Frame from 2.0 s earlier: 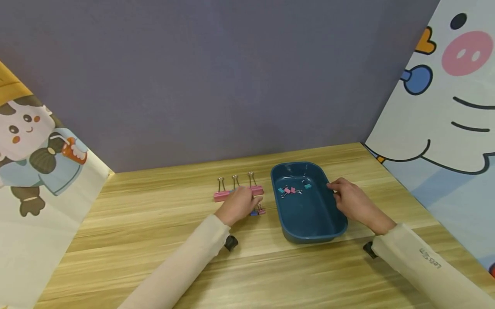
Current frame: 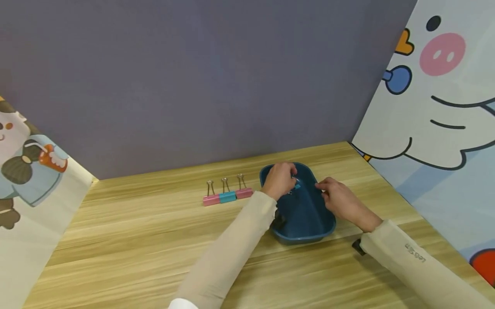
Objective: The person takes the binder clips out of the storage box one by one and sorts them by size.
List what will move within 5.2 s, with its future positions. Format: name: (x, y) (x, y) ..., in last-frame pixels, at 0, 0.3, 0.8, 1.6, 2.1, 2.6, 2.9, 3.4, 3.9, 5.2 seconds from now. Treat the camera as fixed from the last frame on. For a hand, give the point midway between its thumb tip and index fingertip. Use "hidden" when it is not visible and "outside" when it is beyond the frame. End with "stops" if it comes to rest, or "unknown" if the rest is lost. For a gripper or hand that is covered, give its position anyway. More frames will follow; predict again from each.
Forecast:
small pink binder clip: hidden hidden hidden hidden (289, 174) (264, 174) (247, 186) (242, 201) (237, 216) hidden
left hand: (298, 177) (290, 186) (290, 187) (299, 183) (290, 178) (264, 179) (248, 193) (236, 215) (238, 218) (282, 179)

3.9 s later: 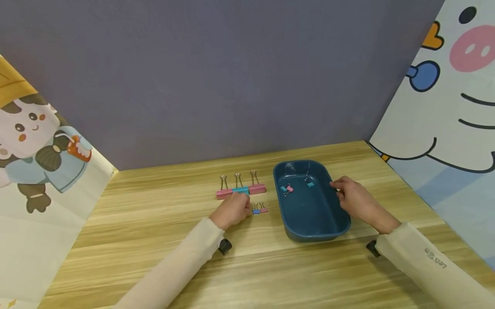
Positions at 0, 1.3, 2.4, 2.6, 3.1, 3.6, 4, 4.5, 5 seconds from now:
small teal binder clip: (311, 185) (311, 185) hidden hidden hidden hidden hidden (270, 170) (237, 198)
left hand: (251, 214) (296, 176) (323, 175) (320, 177) (317, 183) (317, 183) (312, 178) (275, 175) (241, 202)

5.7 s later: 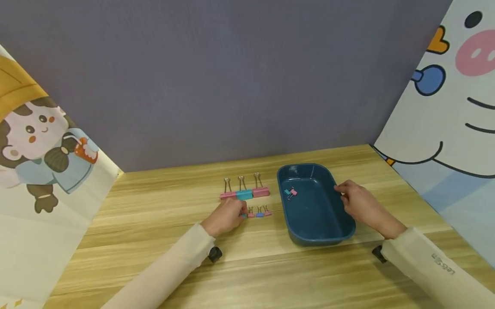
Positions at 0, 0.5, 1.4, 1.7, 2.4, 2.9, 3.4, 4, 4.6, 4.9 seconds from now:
left hand: (247, 218) (254, 203) (285, 185) (299, 177) (313, 180) (306, 187) (305, 188) (305, 185) (311, 187) (321, 183)

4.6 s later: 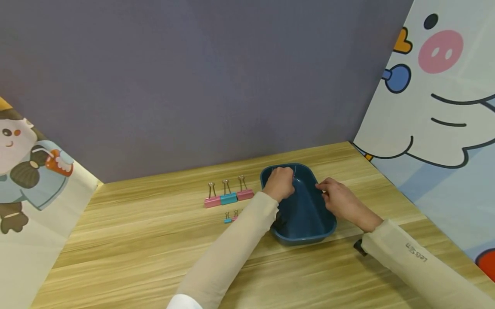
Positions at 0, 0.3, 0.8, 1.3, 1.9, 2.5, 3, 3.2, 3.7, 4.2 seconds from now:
small pink binder clip: hidden hidden (294, 182) (264, 195) (220, 214) (214, 222) stops
left hand: (294, 187) (302, 182) (299, 185) (268, 198) (224, 220) (218, 224) (254, 197) (271, 193) (284, 191) (278, 191)

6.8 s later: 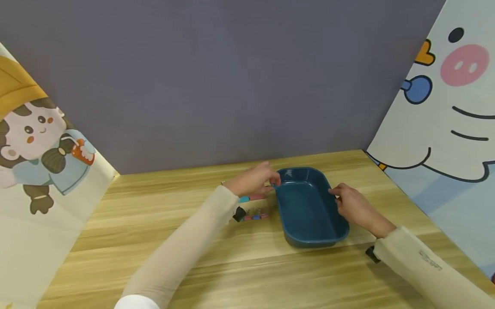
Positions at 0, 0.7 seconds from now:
small teal binder clip: (273, 185) (226, 207)
left hand: (278, 189) (230, 209)

